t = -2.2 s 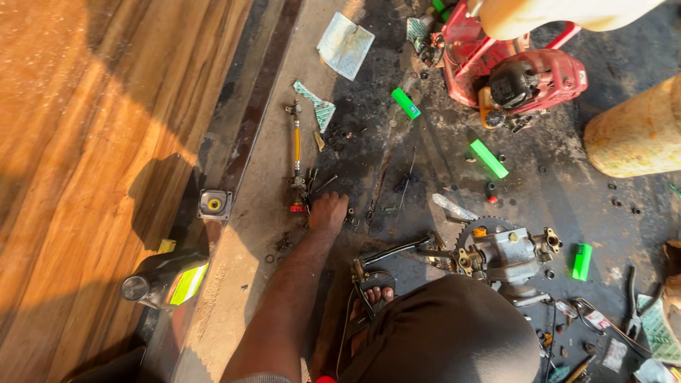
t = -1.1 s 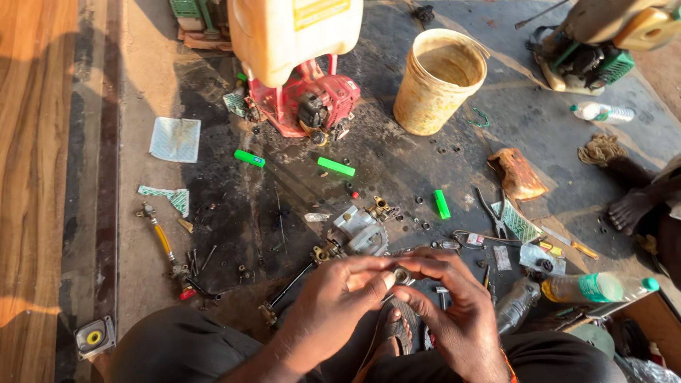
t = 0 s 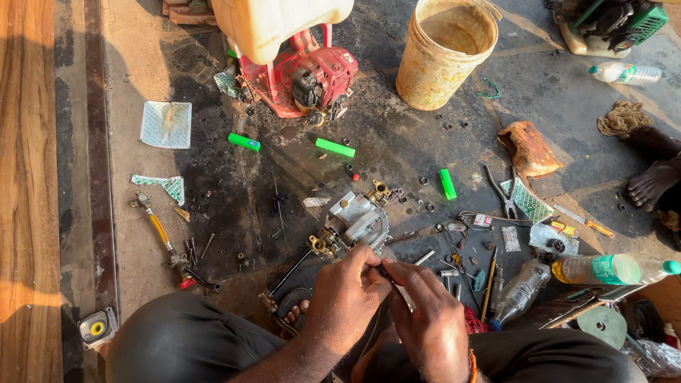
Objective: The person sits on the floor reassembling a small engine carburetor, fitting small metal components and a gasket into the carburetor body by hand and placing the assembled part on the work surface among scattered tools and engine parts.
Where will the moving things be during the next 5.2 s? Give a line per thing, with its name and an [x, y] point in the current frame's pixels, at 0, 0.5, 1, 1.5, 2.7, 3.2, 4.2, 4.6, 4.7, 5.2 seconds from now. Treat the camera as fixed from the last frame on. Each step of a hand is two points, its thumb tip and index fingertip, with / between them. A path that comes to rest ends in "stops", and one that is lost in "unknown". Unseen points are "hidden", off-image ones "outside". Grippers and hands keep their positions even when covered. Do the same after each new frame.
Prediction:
small brass valve part: [381, 270] [407, 256] [402, 258] hidden [367, 308] [366, 304] hidden hidden hidden hidden
left hand: [384, 279]/[376, 268] [403, 262]/[396, 253] [397, 258]/[392, 254] [397, 249]/[388, 250] [358, 247]/[407, 268] [359, 245]/[406, 266] [395, 281]/[401, 276] [397, 281]/[401, 282] [395, 278]/[400, 280] [388, 270]/[391, 273]
right hand: [390, 290]/[391, 263] [411, 269]/[408, 248] [406, 271]/[407, 248] [412, 286]/[405, 273] [408, 290]/[405, 275] [394, 298]/[394, 270] [408, 299]/[406, 272] [433, 293]/[425, 278] [440, 291]/[430, 276] [457, 286]/[447, 274]

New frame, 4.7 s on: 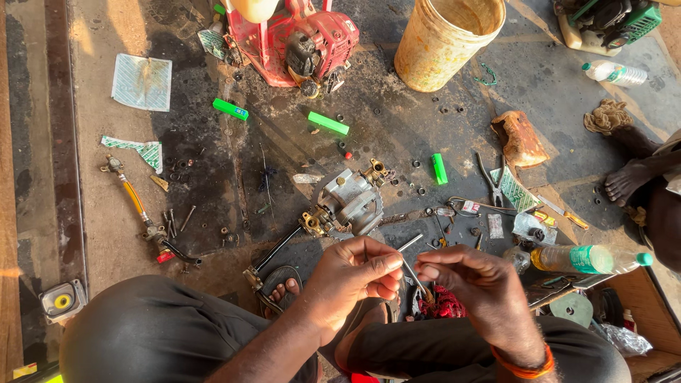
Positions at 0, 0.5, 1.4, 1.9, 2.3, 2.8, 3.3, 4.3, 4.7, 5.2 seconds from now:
small brass valve part: hidden hidden [369, 275] [377, 265] [381, 261] [380, 259] [378, 254] [362, 242] [371, 248] [387, 262]
tiny silver valve disc: hidden hidden hidden hidden hidden hidden hidden [390, 299] [408, 265] [390, 263]
left hand: [392, 258]/[396, 261] [385, 250]/[387, 253] [378, 243]/[394, 246] [377, 248]/[395, 245] [379, 256]/[396, 246] [376, 254]/[394, 240] [371, 248]/[387, 234] [357, 238]/[374, 222] [366, 244]/[382, 226] [380, 257]/[400, 240]
right hand: [436, 273]/[425, 258] [453, 269]/[443, 257] [420, 269]/[416, 252] [396, 275]/[396, 253] [393, 276]/[396, 260] [393, 277]/[395, 258] [369, 296]/[373, 275] [399, 312]/[386, 289] [409, 283]/[408, 260] [388, 279]/[389, 257]

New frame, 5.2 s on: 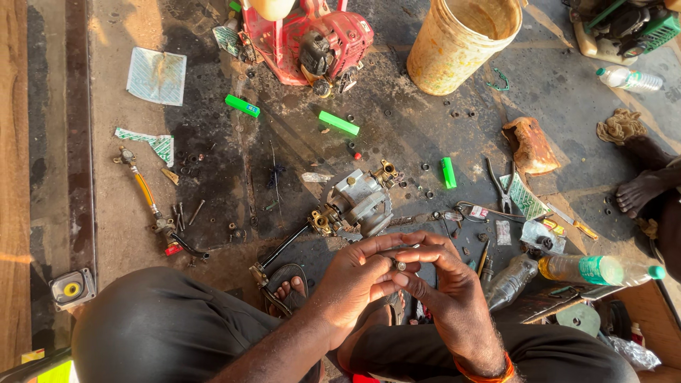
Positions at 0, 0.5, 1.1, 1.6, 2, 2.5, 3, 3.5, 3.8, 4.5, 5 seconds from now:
small brass valve part: [398, 265] hidden hidden hidden hidden hidden [403, 257] [391, 250] [384, 245] [370, 237] hidden
left hand: [391, 259]/[411, 243] [392, 268]/[408, 236] [397, 265]/[411, 266] [377, 261]/[391, 264] [344, 245]/[360, 246] [355, 242]/[371, 248] [392, 254]/[406, 262] [359, 249]/[372, 251] [362, 245]/[374, 253] [359, 233]/[376, 241] [348, 227]/[363, 232]
right hand: [398, 282]/[400, 259] [386, 281]/[391, 256] [403, 277]/[410, 252] [408, 282]/[411, 257] [384, 268]/[392, 251] [366, 286]/[367, 278] [415, 271]/[420, 255] [400, 272]/[400, 248] [397, 263]/[400, 256] [365, 291]/[360, 279] [422, 268]/[416, 262]

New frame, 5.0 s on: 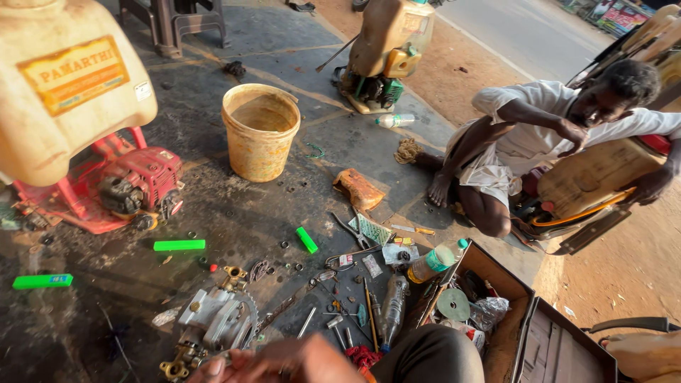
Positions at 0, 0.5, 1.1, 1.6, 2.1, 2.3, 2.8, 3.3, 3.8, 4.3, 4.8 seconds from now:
small brass valve part: hidden hidden hidden hidden hidden hidden hidden hidden [177, 351] [214, 359] [217, 357]
left hand: [224, 352]/[243, 346] [240, 342]/[256, 339] [240, 346]/[253, 345] [240, 329]/[252, 329] [239, 381]/[261, 370] outside/[260, 378] [157, 356]/[181, 345] [159, 347]/[176, 337] [174, 358]/[186, 347] [210, 368]/[216, 358] [218, 363]/[223, 357]
right hand: [270, 368]/[264, 365] [318, 291]/[311, 287] [259, 365]/[248, 356] [249, 373]/[237, 368] outside/[236, 371] outside/[248, 369] outside outside outside [286, 341]/[263, 334] [293, 340]/[271, 333]

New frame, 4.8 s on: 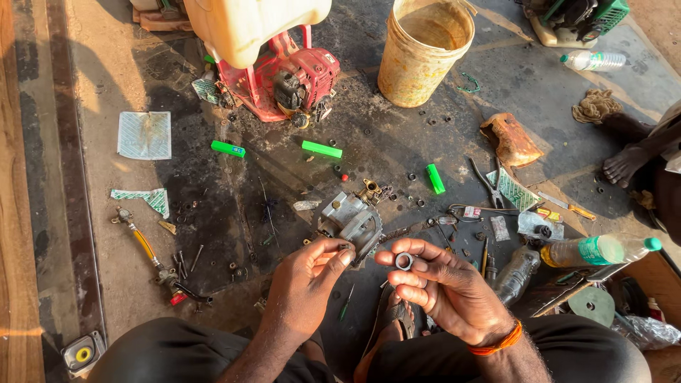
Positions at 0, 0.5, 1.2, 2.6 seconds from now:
small brass valve part: [346, 249] [372, 273] [368, 271] [371, 300]
small steel sleeve ring: [403, 261] [381, 273] [375, 273] [379, 301]
left hand: [347, 255]/[350, 251] [371, 278]/[381, 284] [367, 273]/[377, 279] [378, 317]/[361, 309]
right hand: [422, 264]/[400, 249] [388, 279]/[380, 258] [379, 291]/[377, 260] [393, 317]/[388, 288]

